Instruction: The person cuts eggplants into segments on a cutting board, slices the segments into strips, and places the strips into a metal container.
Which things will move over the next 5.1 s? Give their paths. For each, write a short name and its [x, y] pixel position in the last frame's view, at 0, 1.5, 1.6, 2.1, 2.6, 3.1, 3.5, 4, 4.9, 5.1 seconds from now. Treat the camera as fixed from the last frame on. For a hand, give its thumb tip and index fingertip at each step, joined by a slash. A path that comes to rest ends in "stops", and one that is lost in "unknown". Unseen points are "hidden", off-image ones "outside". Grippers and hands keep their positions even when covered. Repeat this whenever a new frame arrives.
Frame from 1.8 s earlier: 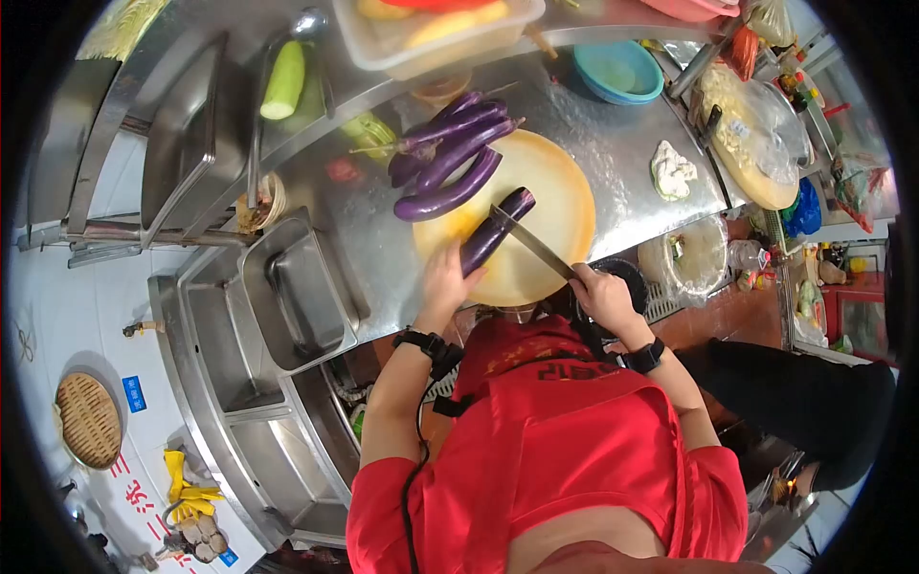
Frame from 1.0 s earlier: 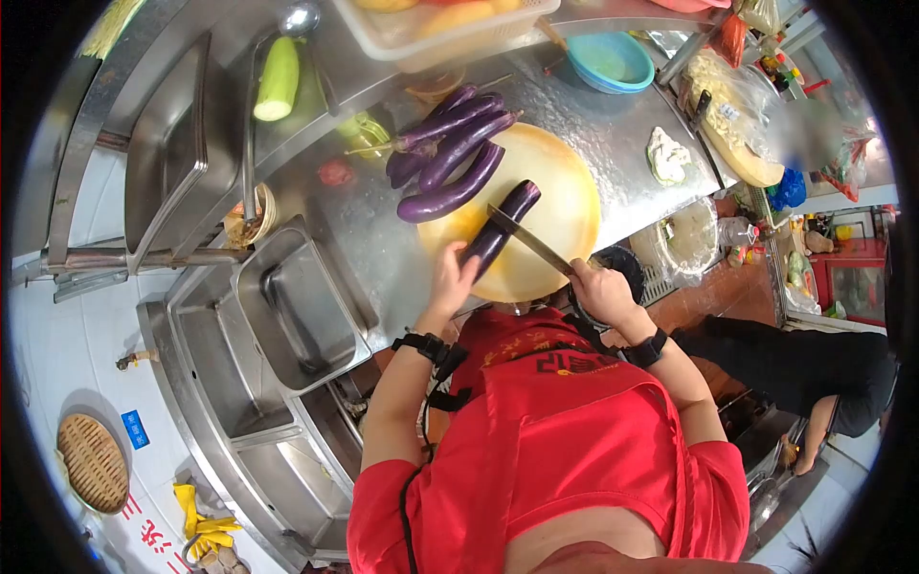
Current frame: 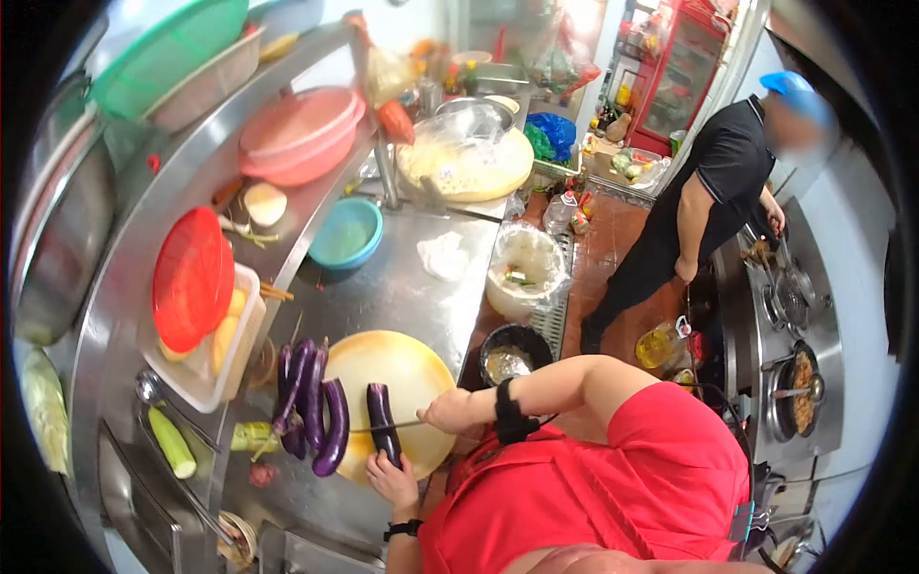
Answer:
steel cleaver: [391, 426] [393, 400] [393, 403] [391, 434] [378, 440] [389, 442] [406, 435] [403, 413] [394, 431] [390, 433]
purple eggplant: [383, 428] [393, 452] [392, 452] [392, 452] [389, 452] [393, 451] [395, 455] [376, 445] [392, 442] [392, 443]
left hand: [401, 457]/[382, 452] [388, 452]/[369, 454] [382, 454]/[375, 453] [386, 459]/[370, 460] [386, 460]/[370, 459] [388, 460]/[373, 460] [387, 463]/[370, 462] [391, 447]/[365, 428] [377, 453]/[362, 453] [377, 453]/[363, 454]
right hand: [439, 422]/[431, 415] [442, 402]/[431, 396] [442, 400]/[437, 394] [434, 423]/[435, 415] [418, 425]/[419, 419] [433, 428]/[429, 422] [454, 423]/[449, 418] [445, 408]/[449, 400] [439, 423]/[441, 414] [435, 425]/[436, 415]

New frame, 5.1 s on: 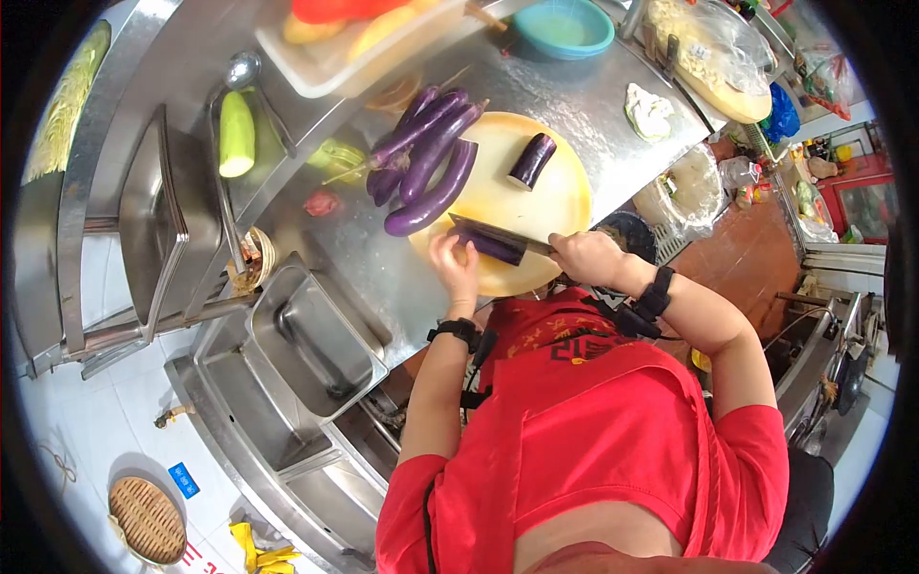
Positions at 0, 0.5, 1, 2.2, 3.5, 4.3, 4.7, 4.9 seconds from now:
steel cleaver: [504, 234] [507, 238] [517, 238] [498, 243] [485, 246] [485, 244] [482, 253] [484, 254]
left hand: [467, 244]/[453, 236] [477, 247]/[457, 238] [477, 248]/[456, 239] [474, 247]/[456, 240] [483, 271]/[475, 260] stops
right hand: [556, 258]/[563, 250] [557, 267]/[558, 255] [561, 266]/[568, 257] [553, 271]/[552, 257] [534, 268]/[534, 260] stops

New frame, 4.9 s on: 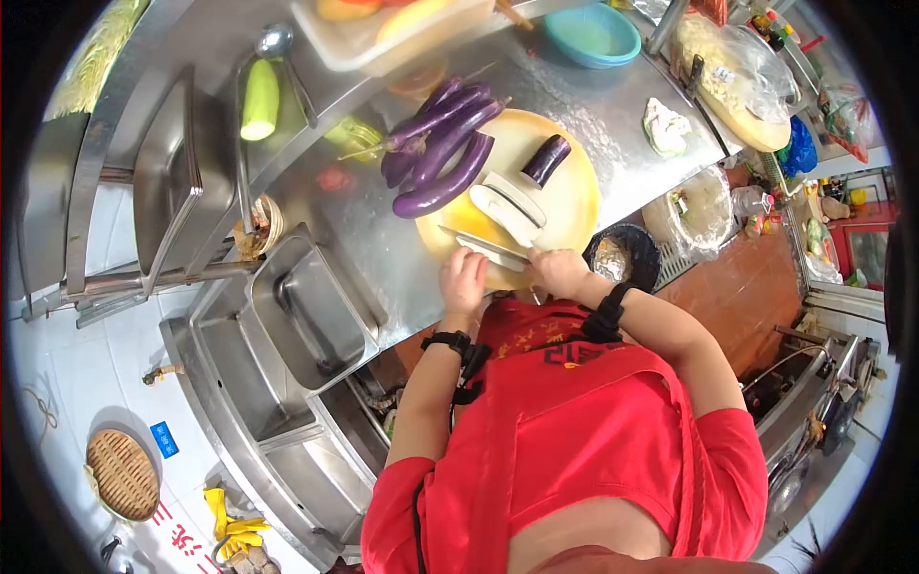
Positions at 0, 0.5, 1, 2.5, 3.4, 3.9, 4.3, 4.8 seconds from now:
steel cleaver: [488, 245] [499, 237] [487, 247] [529, 212] [530, 210] [533, 202] [534, 204] [520, 221]
purple eggplant: [491, 253] [492, 255] [493, 256] [503, 207] [514, 236] [510, 233] stops
left hand: [485, 261]/[480, 257] [485, 261]/[481, 256] [491, 261]/[485, 256] [499, 217]/[503, 189] [508, 258]/[510, 235] [517, 238]/[518, 215] [495, 262]/[503, 240] [516, 257]/[493, 221]
right hand: [537, 270]/[541, 261] [540, 268]/[548, 258] [534, 271]/[540, 265] [564, 239]/[563, 232] [564, 243]/[574, 238] [566, 239]/[576, 236] [566, 243]/[575, 238] [558, 253]/[567, 248]

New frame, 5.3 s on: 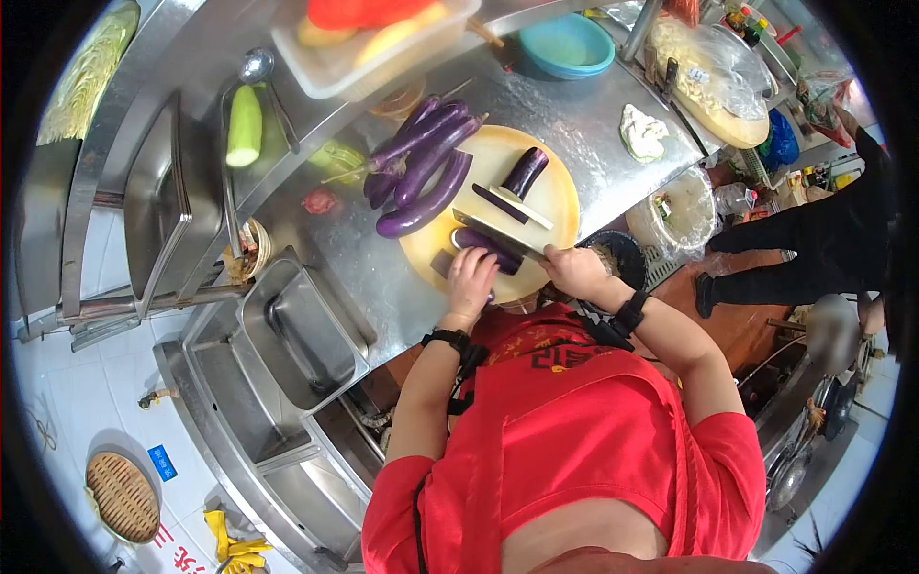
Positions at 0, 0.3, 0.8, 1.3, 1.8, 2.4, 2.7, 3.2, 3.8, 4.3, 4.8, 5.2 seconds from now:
steel cleaver: [501, 235] [499, 239] [495, 238] [492, 241] [490, 232] [484, 240] [481, 231] [488, 235] [493, 245] [480, 247] [480, 254] [487, 257]
purple eggplant: [487, 250] [488, 251] [486, 251] [486, 251] [486, 252] [484, 254] [479, 257] [481, 257] [476, 266] stops
left hand: [495, 268]/[494, 258] [495, 267]/[491, 257] [489, 266]/[489, 259] [489, 267]/[489, 260] [490, 268]/[488, 261] [491, 262]/[485, 257] [474, 271]/[469, 270] [485, 264]/[480, 256] [474, 278]/[448, 256] [462, 266]/[445, 259] stops
right hand: [545, 264]/[553, 258] [540, 271]/[551, 262] [535, 266]/[546, 258] [533, 268]/[542, 260] [526, 261]/[537, 254] [521, 267]/[532, 259] [524, 265]/[536, 255] [520, 262]/[529, 257] [536, 271]/[541, 259] [519, 273]/[529, 264] [518, 279]/[529, 270] [527, 279]/[537, 272]

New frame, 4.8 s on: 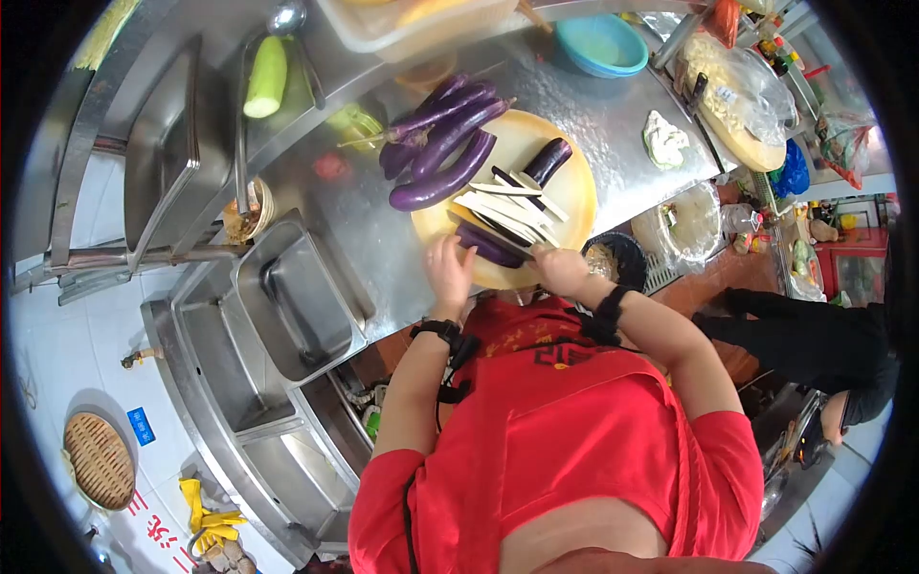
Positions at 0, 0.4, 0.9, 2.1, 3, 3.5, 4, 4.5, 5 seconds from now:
steel cleaver: [494, 237] [502, 240] [484, 240] [491, 230] [507, 219] [518, 263] [610, 237] [593, 236] [565, 201]
bunch of eggplant strips: [511, 210] [511, 210] [511, 210] [511, 210] [511, 210] [527, 213] [542, 216] [540, 214] [526, 214]
left hand: [473, 251]/[456, 240] [473, 250]/[456, 240] [473, 250]/[456, 240] [452, 248]/[445, 245] [443, 225]/[433, 217] [492, 218]/[498, 210] [488, 241]/[549, 214] [507, 237]/[542, 194] [512, 238]/[518, 184]
right hand: [530, 267]/[541, 259] [540, 268]/[550, 261] [528, 268]/[533, 261] [532, 261]/[544, 257] [553, 252]/[562, 241] [573, 287]/[577, 268] [637, 292]/[645, 280] [622, 287]/[630, 277] [594, 251]/[599, 241]

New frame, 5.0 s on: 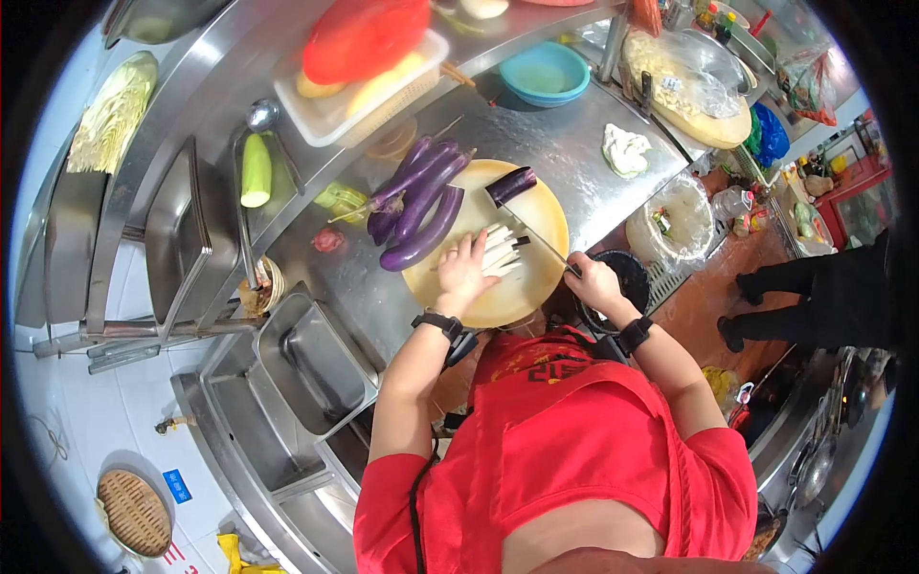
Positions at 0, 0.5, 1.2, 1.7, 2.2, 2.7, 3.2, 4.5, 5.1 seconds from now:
steel cleaver: [533, 234] [537, 239] [519, 240] [507, 261] [499, 261] [484, 251] [551, 261] [321, 315] [536, 246]
bunch of eggplant strips: [488, 254] [482, 260] [490, 254] [491, 261] [490, 260] [494, 254] [498, 251] [285, 378] [316, 349]
left hand: [493, 278]/[487, 228] [452, 259]/[441, 246] [491, 287]/[477, 233] [491, 300]/[455, 256] [492, 299]/[457, 257] [491, 297]/[459, 254] [509, 284]/[484, 239] [322, 347]/[315, 351] [390, 305]/[363, 288]
right hand: [569, 274]/[573, 263] [565, 280]/[569, 268] [550, 285]/[552, 272] [548, 297]/[549, 284] [539, 296]/[544, 288] [524, 285]/[528, 277] [571, 304]/[568, 299] [363, 338]/[369, 331] [574, 280]/[578, 269]

